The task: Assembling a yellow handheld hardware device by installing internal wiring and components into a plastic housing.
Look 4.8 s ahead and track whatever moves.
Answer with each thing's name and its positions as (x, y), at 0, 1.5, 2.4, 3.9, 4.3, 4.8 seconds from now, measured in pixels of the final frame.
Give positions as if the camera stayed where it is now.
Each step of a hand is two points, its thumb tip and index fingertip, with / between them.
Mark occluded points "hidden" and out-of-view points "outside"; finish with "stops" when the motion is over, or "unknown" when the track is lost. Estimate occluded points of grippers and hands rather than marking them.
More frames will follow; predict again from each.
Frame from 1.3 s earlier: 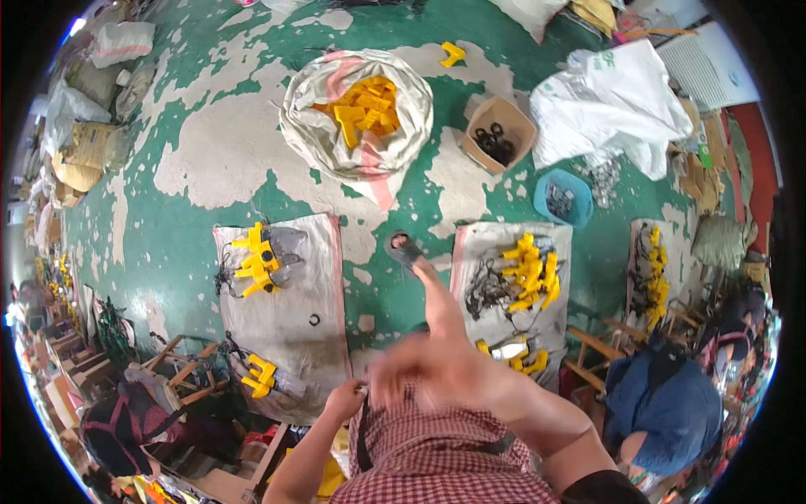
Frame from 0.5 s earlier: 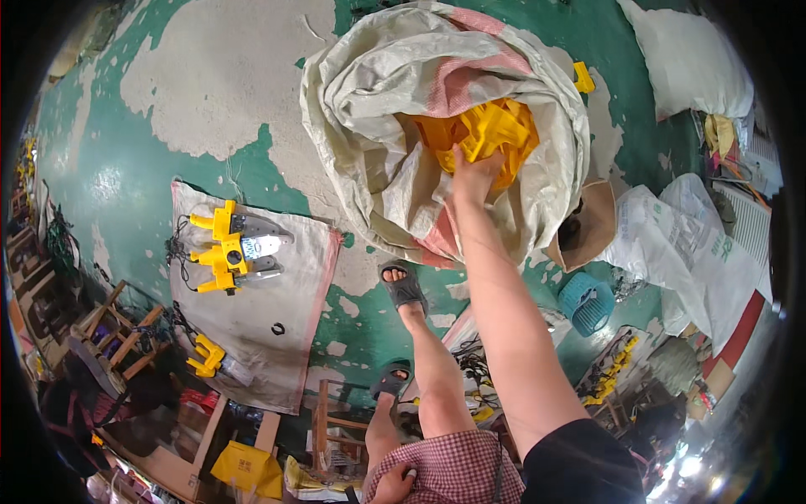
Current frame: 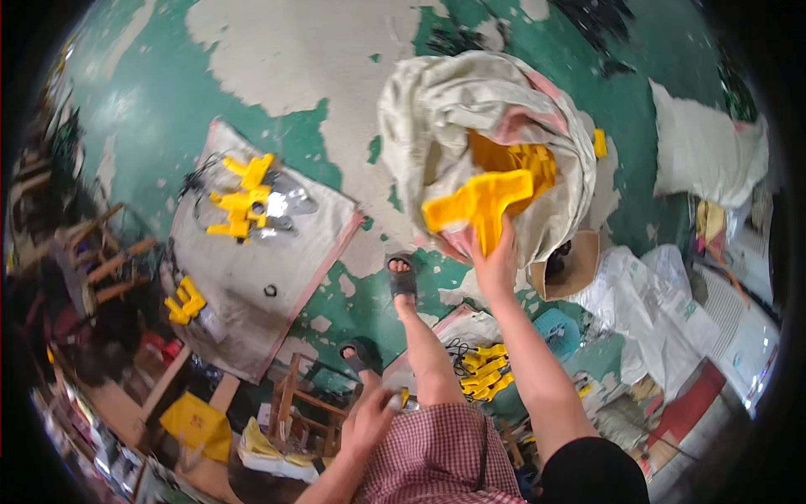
yellow plastic housing half: (482, 202) (208, 478) (190, 465) (189, 486) stops
yellow plastic housing half: (494, 189) (204, 459) (198, 452) (198, 496) stops
left hand: (398, 401)/(394, 390) (204, 494)/(198, 472) (221, 501)/(219, 493) outside outside outside
right hand: (478, 243)/(503, 215) (219, 497)/(204, 473) (188, 483)/(186, 464) outside outside outside

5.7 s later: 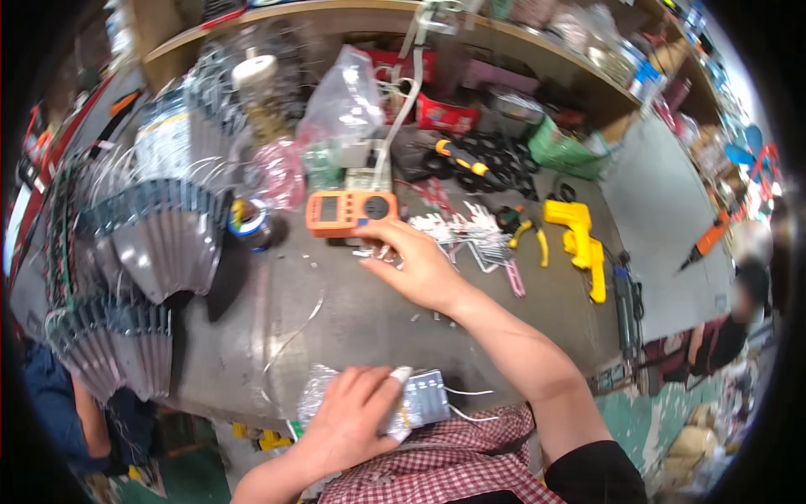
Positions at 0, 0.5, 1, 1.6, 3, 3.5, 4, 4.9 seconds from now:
yellow plastic housing half: (593, 261) (593, 261) (593, 261) (593, 261) (593, 261) (599, 273) (456, 338) (355, 333)
bubble-wrapped metal blade with wires: (384, 401) (402, 385) (407, 385) (397, 380) (400, 381) (402, 385) (432, 391) (432, 391)
black plastic ring spacer: hidden hidden (530, 188) (482, 363) (473, 387) (484, 382) (497, 376) (497, 376)
left hand: (393, 435)/(401, 375) (465, 404)/(475, 366) (465, 393)/(478, 381) (473, 382)/(477, 350) (471, 396)/(483, 350) (472, 403)/(482, 359) (435, 383)/(409, 341) (326, 374)/(310, 341)
right hand: (367, 265)/(362, 233) (501, 190)/(501, 182) (523, 162)/(519, 160) (489, 384)/(514, 325) unknown

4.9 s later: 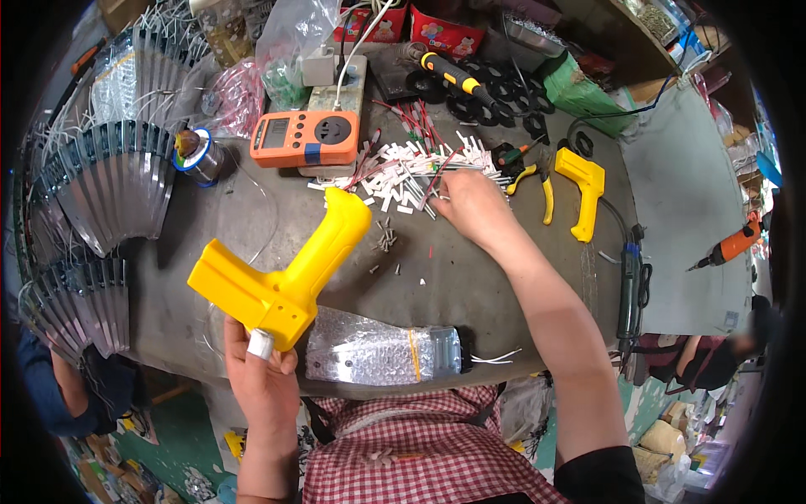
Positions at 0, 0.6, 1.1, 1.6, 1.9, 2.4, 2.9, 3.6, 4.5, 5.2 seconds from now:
yellow plastic housing half: (287, 283) (389, 290) (449, 292) (461, 282) (420, 275) (395, 277) (478, 324) (513, 304) (475, 325) (469, 334)
bubble-wrapped metal blade with wires: (382, 352) (382, 352) (382, 352) (382, 352) (382, 352) (382, 352) (369, 347) (348, 340) (343, 345) (337, 347)
black plastic ring spacer: (465, 349) (465, 349) (465, 349) hidden hidden hidden hidden (437, 350) (428, 356) (423, 357)
long metal screw: hidden (414, 280) (486, 302) hidden hidden hidden hidden hidden hidden hidden
long metal screw: hidden (471, 331) (503, 337) (507, 314) (504, 325) hidden hidden hidden hidden hidden
dark green electric screwdriver: (628, 294) (628, 294) (628, 294) (628, 294) (628, 294) (628, 294) (628, 294) (628, 294) (628, 294) (672, 273)
left hand: (250, 334)/(242, 291) (365, 326)/(345, 279) (442, 330)/(425, 276) (431, 313)/(426, 271) (386, 304)/(381, 274) (380, 310)/(341, 273) (433, 344)/(404, 270) (440, 369)/(454, 310) (436, 366)/(440, 316) (433, 372)/(434, 324)
right hand: (438, 199)/(451, 191) (465, 310)/(452, 286) (505, 321)/(508, 311) (534, 331)/(538, 312) (519, 341)/(518, 316) (487, 292)/(494, 260) (524, 351)/(525, 310) (530, 342)/(532, 309) (498, 355)/(492, 321) (667, 266)/(673, 258)

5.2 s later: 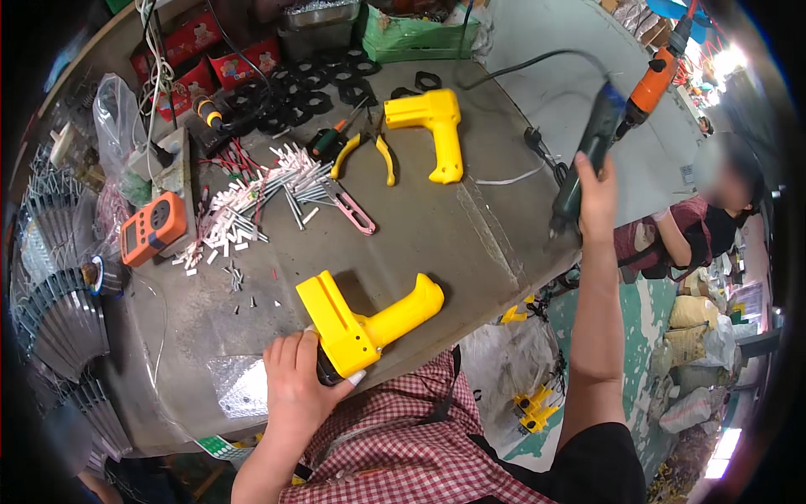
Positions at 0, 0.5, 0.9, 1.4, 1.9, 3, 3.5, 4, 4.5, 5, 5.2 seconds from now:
yellow plastic housing half: (356, 330) (362, 336) (355, 340) (355, 339) (354, 336) (340, 330) (342, 330) (337, 329) (342, 329) (334, 342) (334, 342)
bubble-wrapped metal blade with wires: (252, 384) (251, 383) (247, 385) (251, 386) (254, 386) (232, 377) (228, 375) (231, 383) (238, 383) (267, 378) (267, 378)
black plastic ring spacer: (326, 368) (335, 372) (330, 375) (334, 372) (335, 369) (316, 351) (314, 353) (313, 352) (320, 345) (307, 369) (307, 369)
dark green electric screwdriver: (588, 157) (486, 256) (476, 276) (475, 277) (478, 268) (498, 268) (501, 292) (493, 290) (496, 290) (531, 206) (514, 179)
left hand: (349, 377)/(315, 334) (354, 385)/(323, 343) (352, 390)/(320, 346) (354, 388)/(322, 342) (354, 387)/(321, 338) (328, 381)/(308, 330) (328, 377)/(311, 332) (325, 372)/(310, 328) (336, 370)/(317, 321) (271, 358)/(243, 314) (181, 440)/(168, 432)
right hand: (578, 154)/(585, 142) (530, 219)/(497, 207) (523, 239)/(493, 226) (521, 240)/(495, 226) (523, 232)/(495, 214) (544, 231)/(511, 207) (552, 259)/(517, 231) (534, 261)/(509, 239) (538, 265)/(516, 247) (544, 170)/(518, 180) (526, 174)/(532, 157)

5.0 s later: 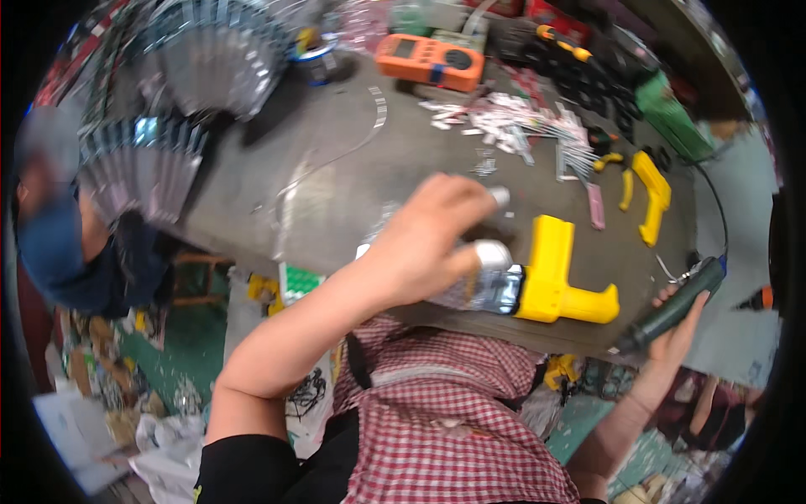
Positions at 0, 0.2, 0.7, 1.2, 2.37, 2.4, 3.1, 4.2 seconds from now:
yellow plastic housing half: (554, 287) (554, 287) (554, 287) (554, 287) (546, 280) (548, 285) (533, 273) (530, 272)
bubble-wrapped metal blade with wires: (463, 287) (463, 287) (463, 287) (463, 287) (460, 279) (461, 283) (431, 255) (447, 254)
black plastic ring spacer: (519, 291) (519, 291) (519, 291) (519, 291) (513, 290) (515, 295) (492, 264) (499, 258)
dark green electric screwdriver: (674, 306) (664, 280) stops
left hand: (487, 256)/(495, 200) (262, 254)/(254, 235) (324, 305)/(330, 290) (323, 294)/(327, 283) (422, 288)/(451, 250) (420, 291)/(449, 253) (429, 288)/(421, 267) (506, 147)/(512, 129)
right hand: (701, 290)/(683, 282) (678, 283)/(687, 275) (341, 300)/(338, 284) (340, 289)/(337, 280) (573, 282)/(578, 274) (573, 290)/(578, 282) (543, 143)/(542, 142) (559, 156)/(560, 146)

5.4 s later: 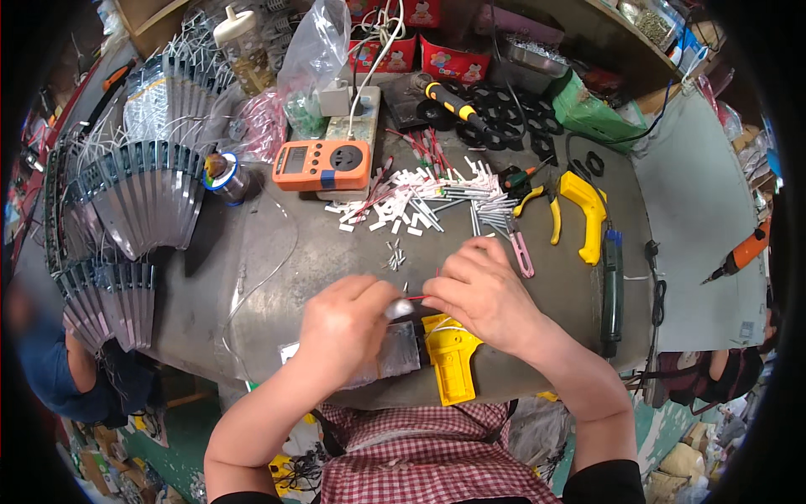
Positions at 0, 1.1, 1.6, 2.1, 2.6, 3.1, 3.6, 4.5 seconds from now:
indicator light with red and black wires: (413, 299) (422, 199) (434, 246) (422, 320) (538, 295) (522, 329) (468, 334) (505, 338)
left hand: (376, 311)/(390, 298) (401, 232)/(397, 213) (421, 247)/(426, 238) (397, 314)/(399, 307) (299, 459)/(296, 461) (438, 339)/(438, 324) (430, 340)/(435, 324) (423, 339)/(425, 301)
right hand: (430, 307)/(434, 291) (429, 209)/(434, 200) (443, 281)/(441, 261) (460, 344)/(456, 338) (519, 341)/(511, 339) (496, 332)/(496, 321) (474, 338)/(469, 330) (502, 355)/(503, 338)

